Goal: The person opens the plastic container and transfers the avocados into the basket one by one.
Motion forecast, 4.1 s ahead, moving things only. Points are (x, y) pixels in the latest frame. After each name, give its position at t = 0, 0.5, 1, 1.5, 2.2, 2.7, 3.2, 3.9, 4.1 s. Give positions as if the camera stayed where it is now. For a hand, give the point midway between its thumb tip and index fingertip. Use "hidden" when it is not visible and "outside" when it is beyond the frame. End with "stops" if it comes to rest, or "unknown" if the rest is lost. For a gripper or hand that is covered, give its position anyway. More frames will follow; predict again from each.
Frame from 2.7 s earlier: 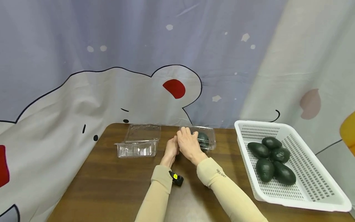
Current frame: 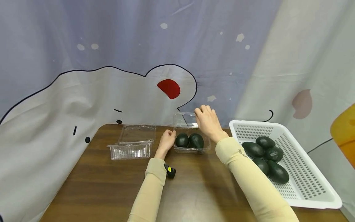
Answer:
right hand: (196, 115) (196, 108) (196, 111) (187, 121) (183, 139) (180, 140) (179, 141) (182, 136) unknown

